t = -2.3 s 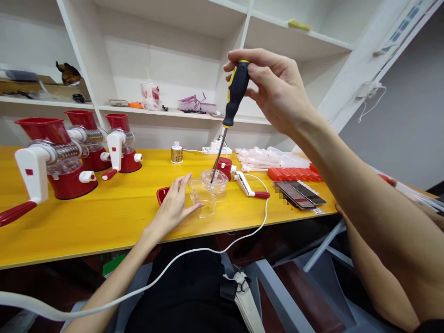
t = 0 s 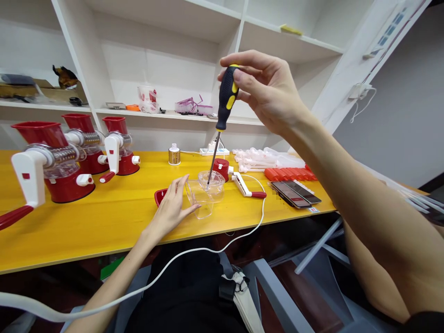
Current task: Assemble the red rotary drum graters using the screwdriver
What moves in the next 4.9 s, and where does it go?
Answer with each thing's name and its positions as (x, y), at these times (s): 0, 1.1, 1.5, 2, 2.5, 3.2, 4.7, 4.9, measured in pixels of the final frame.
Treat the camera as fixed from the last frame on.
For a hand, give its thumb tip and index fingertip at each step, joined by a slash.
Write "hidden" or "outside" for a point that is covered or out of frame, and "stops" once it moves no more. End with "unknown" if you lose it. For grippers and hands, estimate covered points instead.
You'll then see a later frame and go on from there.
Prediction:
black and yellow screwdriver: (223, 117) (223, 119) (222, 118) (223, 118) (235, 103) (235, 175) (226, 171) (228, 169)
red plastic hopper: (160, 196) (160, 196) (160, 196) (160, 196) (160, 196) (173, 200) (171, 197) (171, 197)
left hand: (198, 204)/(191, 175) (199, 203)/(190, 175) (199, 204)/(191, 175) (198, 203)/(191, 175) (197, 198)/(191, 170) (174, 211)/(171, 194) (165, 186)/(166, 167) (167, 190)/(167, 173)
right hand: (233, 78)/(224, 66) (233, 79)/(226, 73) (231, 81)/(225, 73) (223, 78)/(233, 77) (251, 55)/(249, 62) (253, 173)/(258, 160) (248, 163)/(249, 161) (253, 161)/(253, 162)

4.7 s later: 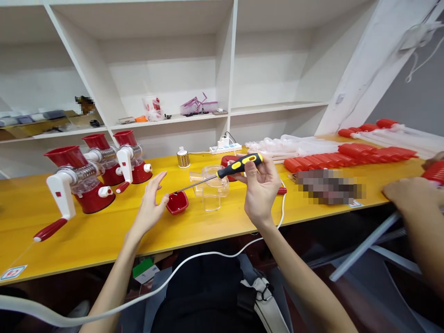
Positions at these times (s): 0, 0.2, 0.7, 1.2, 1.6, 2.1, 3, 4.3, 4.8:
black and yellow screwdriver: (223, 172) (226, 170) (222, 171) (227, 168) (233, 167) (230, 169) (231, 169) (231, 171) (234, 167)
left hand: (168, 193)/(168, 174) (171, 196)/(170, 179) (173, 192)/(171, 192) (171, 194)/(176, 194) (170, 192)/(170, 193) (170, 194)/(168, 193) (169, 192)/(169, 194) (172, 198)/(173, 204) (159, 186)/(168, 183)
right hand: (247, 161)/(249, 157) (252, 158)/(254, 158) (252, 159)/(253, 160) (263, 156)/(261, 159) (275, 154)/(270, 155) (272, 155)/(267, 156) (271, 154)/(267, 155) (270, 158)/(264, 148) (270, 153)/(264, 148)

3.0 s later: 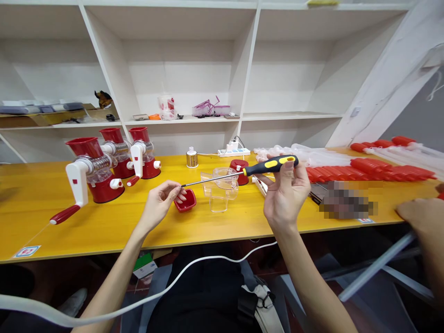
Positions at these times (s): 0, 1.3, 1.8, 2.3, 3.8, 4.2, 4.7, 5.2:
black and yellow screwdriver: (246, 171) (247, 173) (250, 170) (308, 101) (251, 111) (248, 117) stops
small dark screw: (183, 186) (186, 193) (192, 189) hidden hidden hidden hidden hidden
left hand: (183, 188)/(181, 190) (185, 195)/(184, 201) (174, 181)/(181, 180) (225, 199)/(215, 174) unknown
right hand: (291, 160)/(285, 161) (290, 163)/(283, 154) (289, 159)/(282, 153) (358, 46)/(357, 48) (244, 75)/(251, 77) (243, 82)/(248, 85) (246, 87)/(246, 74) (247, 92)/(253, 73)

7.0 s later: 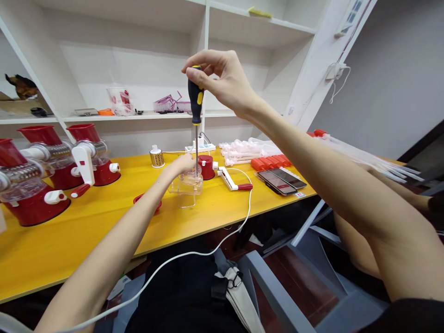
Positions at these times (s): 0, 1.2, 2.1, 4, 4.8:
right hand: (186, 72)/(185, 76) (192, 76)/(187, 74) stops

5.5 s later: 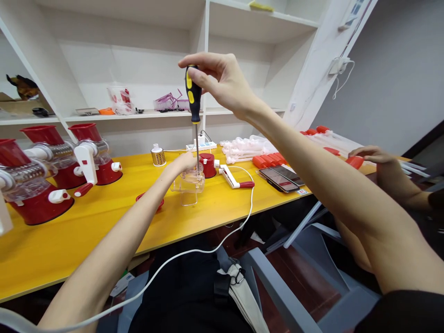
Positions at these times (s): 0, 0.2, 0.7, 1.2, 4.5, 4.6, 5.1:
black and yellow screwdriver: (196, 115) (197, 114) (198, 115) (199, 117) (206, 117) (202, 109) (280, 164)
left hand: (197, 159)/(196, 165) (198, 159)/(196, 165) (197, 158)/(195, 165) (197, 158)/(195, 165) (203, 166)/(199, 166) (201, 166)/(199, 166) (201, 158)/(196, 167)
right hand: (188, 75)/(183, 69) (192, 76)/(185, 70) (191, 74)/(187, 72) (192, 75)/(190, 70) (195, 84)/(209, 80) (190, 79)/(204, 70) (309, 157)/(325, 156)

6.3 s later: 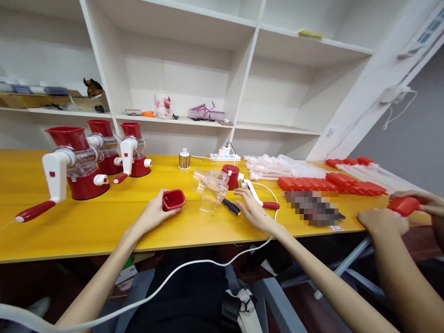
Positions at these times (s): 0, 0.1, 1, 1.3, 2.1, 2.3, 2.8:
clear plastic grater housing: (211, 190) (211, 190) (190, 177) (190, 185) (188, 194) (187, 196) (176, 203)
red plastic hopper: (173, 199) (174, 199) (148, 169) (158, 175) (171, 189) (171, 189) (161, 187)
left hand: (180, 209)/(173, 196) (180, 209)/(173, 196) (148, 175)/(138, 161) (162, 187)/(151, 167) (172, 203)/(171, 177) (173, 201)/(169, 177) (172, 193)/(163, 176)
right hand: (237, 201)/(233, 194) (240, 193)/(236, 185) (205, 163)/(209, 159) (198, 171)/(199, 170) unknown

